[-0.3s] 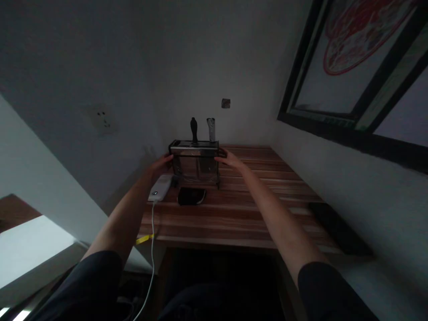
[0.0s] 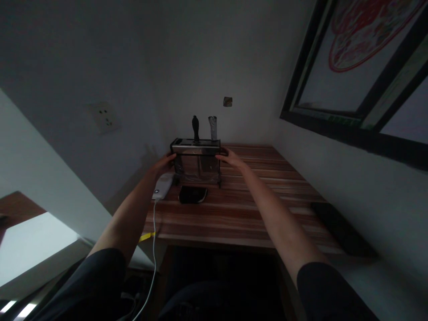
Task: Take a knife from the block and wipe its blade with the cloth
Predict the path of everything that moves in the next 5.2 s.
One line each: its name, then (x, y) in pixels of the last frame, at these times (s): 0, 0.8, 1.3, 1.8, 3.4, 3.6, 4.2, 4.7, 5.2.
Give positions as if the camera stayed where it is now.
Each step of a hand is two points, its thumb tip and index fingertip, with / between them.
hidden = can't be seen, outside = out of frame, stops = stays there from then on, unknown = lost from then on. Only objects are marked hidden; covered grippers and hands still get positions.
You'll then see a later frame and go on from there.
black-framed knife block: (197, 161) (221, 159) (239, 164) stops
black cloth with white trim: (193, 194) (193, 194) (193, 194) (193, 194) (192, 196) (196, 199) (239, 199) (234, 205) (229, 197)
black-handled slim knife: (196, 133) (222, 129) (241, 135) stops
left hand: (178, 154)/(179, 152) (201, 152)/(202, 145) (219, 159)/(218, 149) (218, 159)/(217, 149) (190, 193)/(190, 190) (195, 193)/(196, 190) (236, 189)/(238, 187) (234, 195)/(236, 193) (228, 187)/(229, 187)
right hand: (216, 157)/(216, 148) (242, 152)/(240, 145) (261, 160)/(258, 151) (259, 160)/(256, 152) (205, 195)/(205, 192) (208, 197)/(209, 193) (245, 192)/(242, 189) (239, 197)/(239, 197) (242, 145)/(240, 145)

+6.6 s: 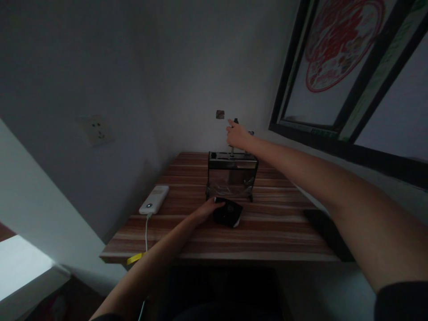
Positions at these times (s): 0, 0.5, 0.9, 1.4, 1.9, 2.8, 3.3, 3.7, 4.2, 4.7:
black cloth with white trim: (228, 212) (228, 212) (228, 211) (228, 211) (226, 205) (227, 196) stops
black-handled slim knife: (233, 144) (242, 118) (260, 114) (238, 171) (226, 188) (224, 186) (227, 182) (220, 183) (219, 185) (217, 187)
left hand: (227, 204)/(227, 201) (226, 203)/(227, 201) (227, 202)/(228, 201) (226, 202)/(226, 201) (223, 196)/(226, 195) (214, 186)/(227, 188) (225, 200)/(227, 194) (229, 200)/(226, 194) (233, 202)/(229, 196) (233, 204)/(228, 197)
right hand: (231, 141)/(233, 145) (236, 106)/(245, 113) (270, 102)/(274, 109) (252, 185)/(254, 185) (235, 204)/(236, 208) (230, 207)/(234, 211) (231, 207)/(233, 213) (230, 208)/(233, 212) (229, 211)/(232, 213) (228, 212)/(231, 215)

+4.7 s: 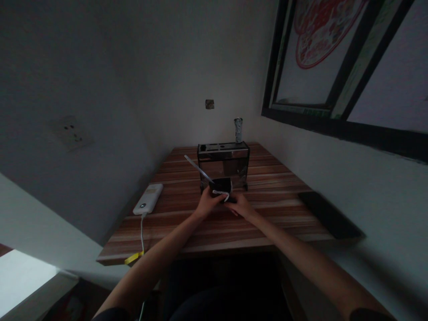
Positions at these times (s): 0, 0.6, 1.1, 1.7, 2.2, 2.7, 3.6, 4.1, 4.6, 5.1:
black cloth with white trim: (221, 188) (216, 185) (194, 159) (199, 153) (214, 171) (227, 185) (226, 184) (217, 177) (203, 160) (195, 147)
black-handled slim knife: (209, 179) (208, 176) (213, 178) (215, 175) (222, 182) (216, 171) (216, 170) (215, 175) (216, 178) (214, 174)
left hand: (226, 195)/(221, 189) (218, 185)/(216, 183) (196, 158)/(196, 157) (200, 151)/(201, 153) (217, 170)/(216, 170) (231, 188)/(228, 181) (231, 187)/(227, 180) (224, 179)/(217, 172) (209, 161)/(204, 157) (200, 151)/(188, 140)

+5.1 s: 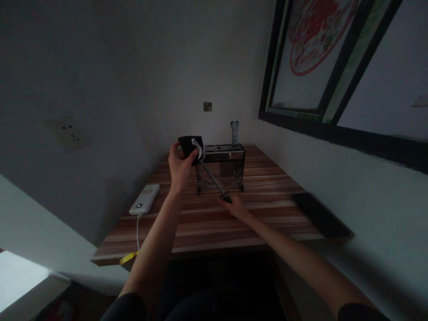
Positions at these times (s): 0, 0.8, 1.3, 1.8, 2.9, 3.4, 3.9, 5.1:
black cloth with white trim: (192, 148) (209, 168) (222, 182) (221, 182) (219, 180) (200, 157) (197, 151) (224, 184)
black-handled slim knife: (210, 175) (217, 182) (213, 170) (212, 169) (209, 168) (213, 177) (212, 176) (215, 169)
left hand: (197, 152)/(185, 142) (214, 169)/(211, 166) (226, 186)/(215, 175) (226, 187)/(221, 182) (221, 184)/(219, 176) (204, 162)/(195, 150) (203, 157)/(191, 144) (228, 188)/(222, 176)

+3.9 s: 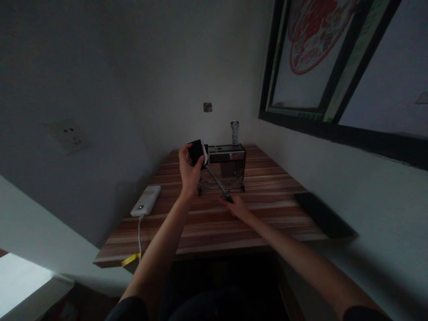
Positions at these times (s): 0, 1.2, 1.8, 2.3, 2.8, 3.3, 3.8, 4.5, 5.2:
black cloth with white trim: (198, 152) (225, 185) (221, 184) (203, 166) (192, 152) (194, 155) (214, 174) (223, 186) (212, 178)
left hand: (204, 158)/(192, 145) (229, 189)/(223, 176) (225, 188)/(220, 179) (208, 169)/(204, 162) (196, 154)/(192, 149) (198, 157)/(196, 155) (219, 176)/(216, 173) (227, 189)/(222, 181) (217, 180)/(214, 176)

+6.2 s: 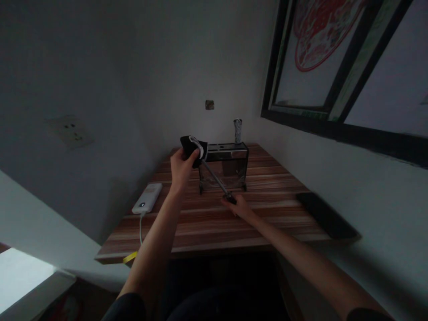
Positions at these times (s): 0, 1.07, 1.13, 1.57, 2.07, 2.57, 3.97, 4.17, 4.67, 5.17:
black cloth with white trim: (195, 149) (230, 187) (231, 187) (228, 188) (218, 179) (202, 158) (223, 177) (226, 183) stops
black-handled slim knife: (213, 175) (224, 172) (224, 172) (220, 173) (212, 168) (214, 175) (217, 166) (219, 169) stops
left hand: (198, 151)/(196, 149) (234, 190)/(230, 185) (234, 191)/(230, 184) (231, 191)/(227, 184) (222, 181)/(219, 179) (207, 160)/(204, 157) (226, 180)/(223, 178) (230, 186)/(227, 182) stops

